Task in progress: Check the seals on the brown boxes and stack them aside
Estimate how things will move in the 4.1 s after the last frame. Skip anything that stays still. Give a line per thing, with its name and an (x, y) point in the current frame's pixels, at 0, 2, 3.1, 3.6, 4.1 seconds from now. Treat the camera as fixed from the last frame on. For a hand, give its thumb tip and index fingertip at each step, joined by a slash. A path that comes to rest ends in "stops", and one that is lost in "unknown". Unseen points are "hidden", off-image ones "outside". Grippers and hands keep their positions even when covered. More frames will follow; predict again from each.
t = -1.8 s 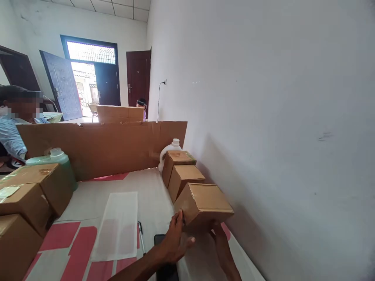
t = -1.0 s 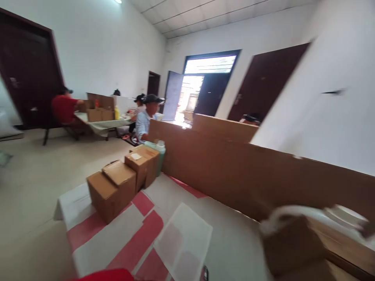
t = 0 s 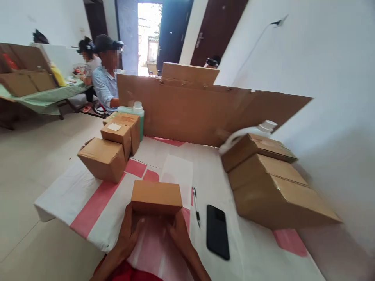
flat brown box with dark ring mark: (156, 198) (167, 171) (157, 225) (164, 229) (171, 224)
left hand: (139, 218)/(131, 203) (162, 172)/(160, 159) (155, 197)/(149, 184) (162, 212)/(152, 188) (170, 208)/(161, 185)

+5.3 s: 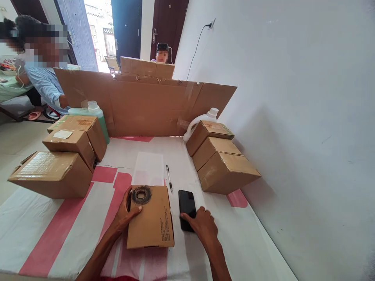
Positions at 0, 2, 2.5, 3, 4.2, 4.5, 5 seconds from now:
flat brown box with dark ring mark: (150, 217) hidden (147, 223) (148, 221) (153, 210) (155, 208) (152, 209)
black smartphone: (187, 210) (142, 196) (142, 196) (142, 198) (190, 206) (198, 215) (197, 223)
right hand: (184, 208)/(194, 208) (155, 189)/(142, 188) (156, 191)/(142, 190) (157, 191)/(144, 189) (192, 191)/(180, 189) (193, 204)/(192, 208) (174, 220)/(173, 207)

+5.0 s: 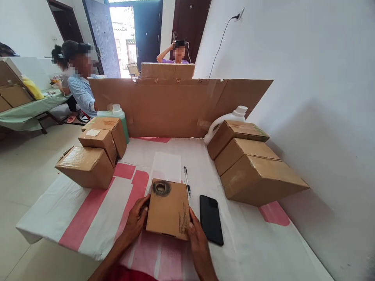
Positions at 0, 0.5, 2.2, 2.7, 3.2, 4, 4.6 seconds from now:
flat brown box with dark ring mark: (168, 209) (163, 201) hidden hidden hidden (271, 206) (271, 206)
brown box with torn corner: (86, 167) (86, 167) (86, 167) (86, 167) (92, 171) (149, 177) (148, 182)
left hand: (148, 207)/(150, 196) (134, 199)/(141, 208) unknown
right hand: (191, 224)/(191, 211) (202, 212)/(187, 195) unknown

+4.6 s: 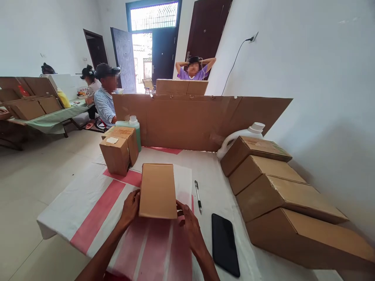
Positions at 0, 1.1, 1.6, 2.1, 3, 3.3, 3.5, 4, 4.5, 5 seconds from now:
brown box with torn corner: (158, 191) (152, 208) (157, 181) (166, 184) (169, 204) (173, 211) (165, 216) (167, 211) (167, 207) (169, 210)
black and clear pen: (198, 197) (198, 197) (198, 197) (198, 197) (198, 197) (198, 197) (198, 197) (201, 193) (225, 190) (213, 193)
left hand: (139, 193)/(142, 193) (131, 212)/(131, 203) (133, 175)/(137, 169) (147, 173)/(154, 173) (166, 186)/(166, 176) (173, 194)/(172, 185) (175, 194)/(167, 187) (171, 187)/(168, 181) (167, 177)/(172, 179) (169, 180)/(172, 186)
right hand: (185, 206)/(173, 201) (176, 175)/(169, 184) (181, 177)/(175, 174) (184, 186)/(175, 182) (183, 212)/(185, 193) (188, 203)/(185, 196) (183, 204)/(183, 197) (195, 194)/(193, 195) (208, 185)/(204, 188) (188, 188)/(185, 188)

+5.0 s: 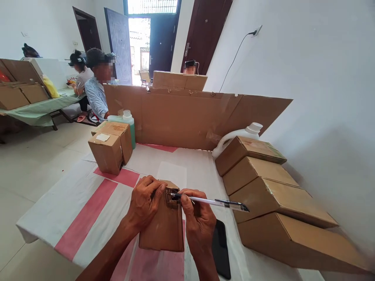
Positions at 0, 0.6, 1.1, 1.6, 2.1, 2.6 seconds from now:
black and clear pen: (210, 201) (211, 206) (227, 192) (190, 210) (190, 210) hidden
black smartphone: (221, 250) (221, 250) (221, 250) (213, 238) (209, 238) (205, 253)
right hand: (184, 196)/(181, 196) (181, 201)/(178, 202) (202, 193)/(200, 198) (201, 227)/(210, 229) (205, 234)/(206, 235) (235, 242)/(188, 232)

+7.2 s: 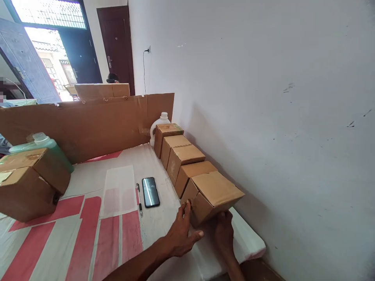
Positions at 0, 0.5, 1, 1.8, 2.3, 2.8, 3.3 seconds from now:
brown box with torn corner: (212, 198) hidden hidden (199, 197) stops
narrow brown box with white label: (25, 195) (25, 195) (24, 196) (106, 202) (100, 208) (99, 216) (105, 219)
left hand: (203, 232)/(188, 200) (149, 235)/(136, 203) (21, 203)/(21, 201) (83, 205)/(80, 192) (68, 198)/(76, 198) (72, 236)/(71, 236) unknown

